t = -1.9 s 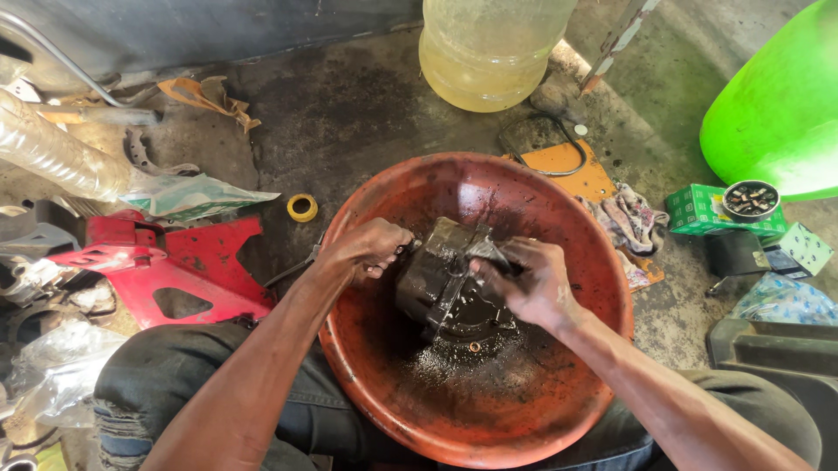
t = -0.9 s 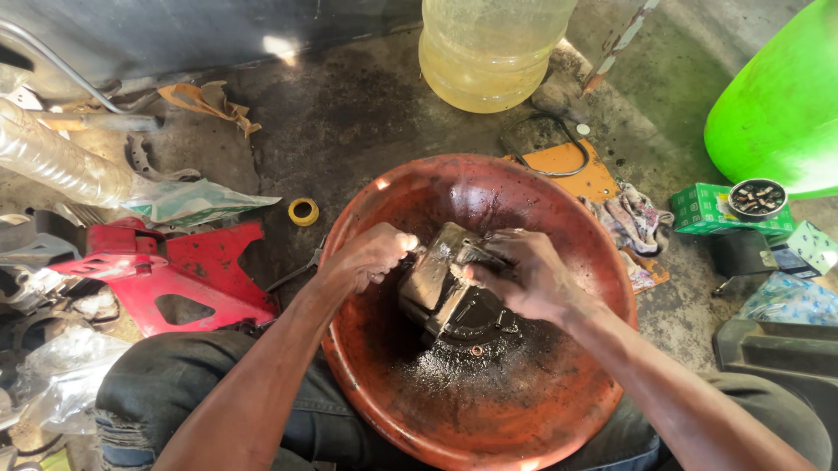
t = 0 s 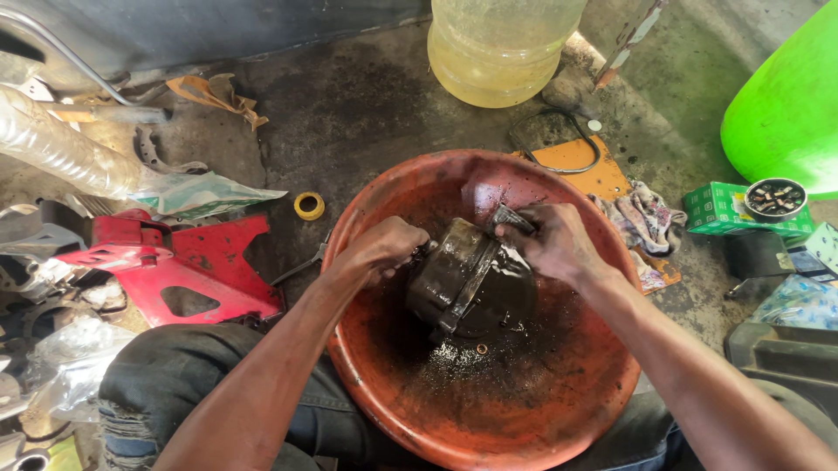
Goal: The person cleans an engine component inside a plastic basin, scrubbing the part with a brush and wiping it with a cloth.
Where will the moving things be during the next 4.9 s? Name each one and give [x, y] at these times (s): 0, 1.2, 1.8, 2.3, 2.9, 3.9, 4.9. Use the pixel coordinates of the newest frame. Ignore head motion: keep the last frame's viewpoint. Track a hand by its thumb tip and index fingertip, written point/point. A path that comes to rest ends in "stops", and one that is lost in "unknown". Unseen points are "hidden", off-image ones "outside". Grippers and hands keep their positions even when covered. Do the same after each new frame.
small dark scrubbing cloth: [508, 220] [493, 229] [483, 249] [504, 220] [529, 242] [483, 254] [527, 236]
left hand: [419, 242]/[406, 258] [426, 238]/[417, 256] [424, 244]/[412, 261] [423, 240]/[405, 264] [424, 256]/[428, 237] [432, 257]/[432, 241] [423, 233]/[431, 231]
right hand: [496, 230]/[505, 230] [499, 240]/[483, 227] [490, 253]/[475, 249] [520, 229]/[505, 219] [528, 250]/[540, 243] [512, 255]/[487, 239] [531, 236]/[534, 226]

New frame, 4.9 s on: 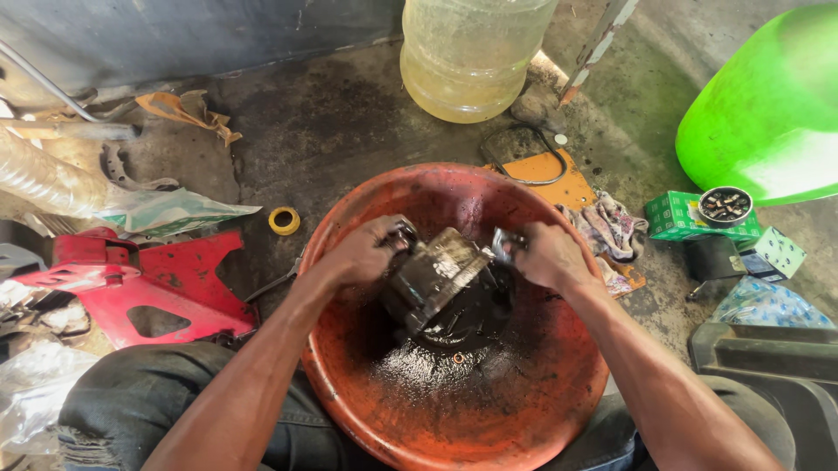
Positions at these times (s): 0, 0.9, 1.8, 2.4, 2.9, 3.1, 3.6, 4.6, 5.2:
metal engine cover: [436, 279] [435, 262] [440, 262] [441, 266] [446, 267] [444, 265] [444, 265] [449, 282] [442, 292]
small dark scrubbing cloth: [505, 246] [484, 239] [455, 272] [466, 273] [470, 273] [471, 271] [466, 277] [500, 262] [499, 279]
left hand: [405, 245]/[413, 243] [444, 320]/[407, 215] [467, 319]/[417, 216] [455, 309]/[416, 221] [455, 304]/[414, 225] [456, 304]/[412, 224] [456, 302]/[416, 227] [448, 267]/[428, 225] [417, 279]/[422, 261]
right hand: [510, 246]/[512, 236] [486, 251]/[496, 238] [473, 279]/[454, 264] [492, 280]/[463, 250] [497, 281]/[469, 248] [503, 282]/[475, 254] [495, 291]/[461, 257] [522, 270]/[503, 244] [495, 289]/[506, 276]

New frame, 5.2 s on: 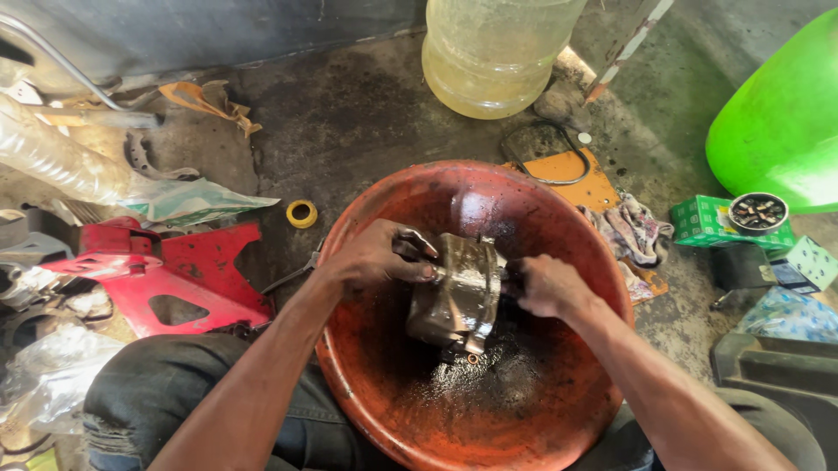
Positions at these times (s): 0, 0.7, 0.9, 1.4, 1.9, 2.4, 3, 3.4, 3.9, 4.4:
metal engine cover: [456, 290] [452, 289] [458, 287] [462, 278] [444, 308] [452, 283] [455, 280] [449, 281] [442, 284] [436, 277]
small dark scrubbing cloth: [512, 279] [483, 295] [492, 285] [513, 261] [490, 268] [501, 241] [504, 230] [526, 234] [505, 278] [479, 272]
left hand: [431, 276]/[436, 258] [439, 274]/[439, 265] [436, 272]/[439, 262] [427, 263]/[430, 256] [415, 274]/[440, 258] [426, 239]/[424, 235] [426, 252]/[423, 247] [426, 249]/[411, 248] [412, 222]/[412, 229] [400, 222]/[403, 221]
right hand: [508, 288]/[520, 276] [486, 306]/[479, 294] [494, 353]/[474, 346] [518, 271]/[515, 255] [500, 280]/[507, 247] [510, 255]/[512, 231] [499, 243]/[497, 238] [520, 249]/[527, 253] [520, 280]/[512, 268] [500, 283]/[487, 265]

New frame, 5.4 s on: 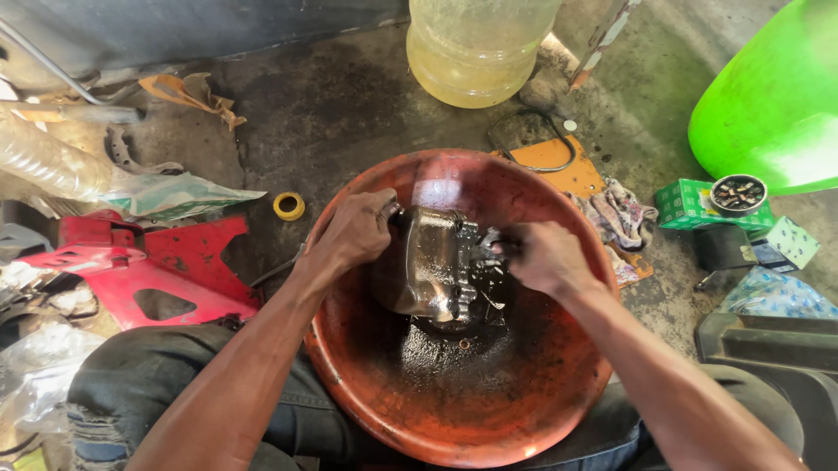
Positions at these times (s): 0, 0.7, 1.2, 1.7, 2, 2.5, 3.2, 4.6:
metal engine cover: [427, 264] [425, 271] [424, 271] [427, 273] [432, 277] [428, 281] [425, 281] [433, 282]
small dark scrubbing cloth: [492, 245] [482, 265] [468, 264] [485, 246] [513, 256] [458, 260] [470, 285] hidden
left hand: [383, 209]/[383, 211] [391, 216]/[387, 225] [384, 221]/[388, 220] [388, 219]/[387, 223] [396, 222]/[391, 228] [409, 223]/[404, 229] [405, 223]/[398, 226] [401, 233]/[402, 233]
right hand: [509, 250]/[500, 238] [491, 270]/[492, 254] [480, 271]/[479, 257] [495, 261]/[496, 241] [515, 268]/[520, 256] [490, 261]/[461, 248] [485, 276]/[475, 275] [484, 288]/[456, 287]

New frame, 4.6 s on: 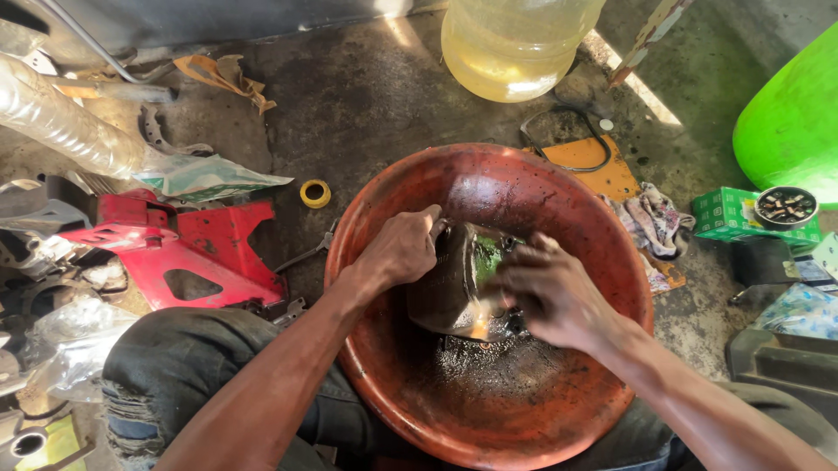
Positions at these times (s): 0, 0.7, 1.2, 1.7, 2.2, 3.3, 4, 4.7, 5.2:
metal engine cover: [457, 281] [452, 283] [446, 283] [441, 282] [438, 277] [434, 279] [436, 284] [441, 273] [434, 272]
small dark scrubbing cloth: hidden [485, 240] [482, 246] [544, 235] [522, 307] stops
left hand: [427, 230]/[428, 229] [428, 229]/[425, 230] [411, 237]/[424, 201] [404, 233]/[418, 203] [401, 224]/[407, 199] [408, 228]/[419, 201] [417, 240]/[430, 200] [404, 218]/[408, 205] [399, 221]/[404, 195]
right hand: [513, 293]/[485, 290] [503, 236]/[491, 234] [496, 245]/[478, 237] [561, 251]/[550, 240] [522, 258]/[535, 254] [456, 335]/[453, 275] [460, 322]/[470, 285] [511, 292]/[523, 271] [513, 273]/[524, 245]

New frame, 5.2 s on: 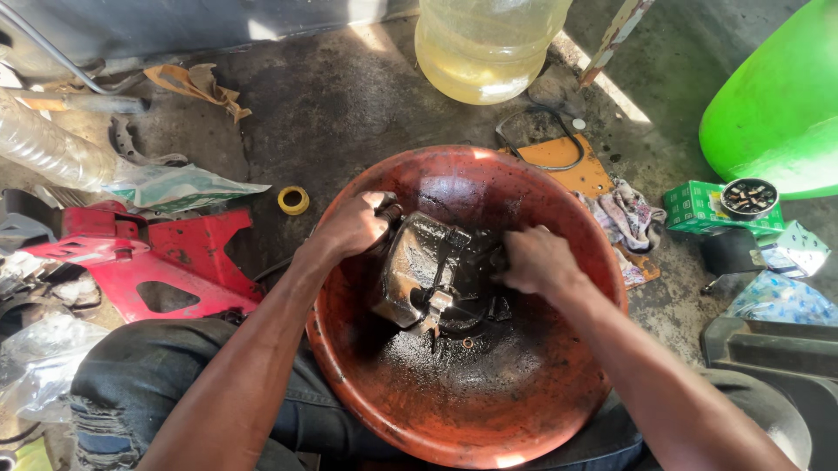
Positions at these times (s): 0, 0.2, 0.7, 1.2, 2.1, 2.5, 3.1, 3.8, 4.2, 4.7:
oily scrub brush: hidden hidden [503, 244] [516, 234] [485, 224] [473, 251] [484, 251] [495, 237] [500, 234] [496, 245]
left hand: [385, 223]/[390, 197] [384, 223]/[390, 196] [387, 226]/[390, 197] [389, 232]/[385, 238] [399, 240]/[399, 242] [406, 238]/[418, 228] [410, 234]/[422, 220] [407, 220]/[410, 217] [388, 236]/[401, 202] [396, 238]/[389, 243]
right hand: [500, 270]/[510, 242] [462, 283]/[477, 263] [502, 256]/[513, 238] [522, 240]/[515, 215] [494, 243]/[478, 232] [488, 252]/[483, 236] [506, 246]/[484, 237] [503, 240]/[498, 232] [516, 245]/[504, 238] [494, 247]/[502, 244]

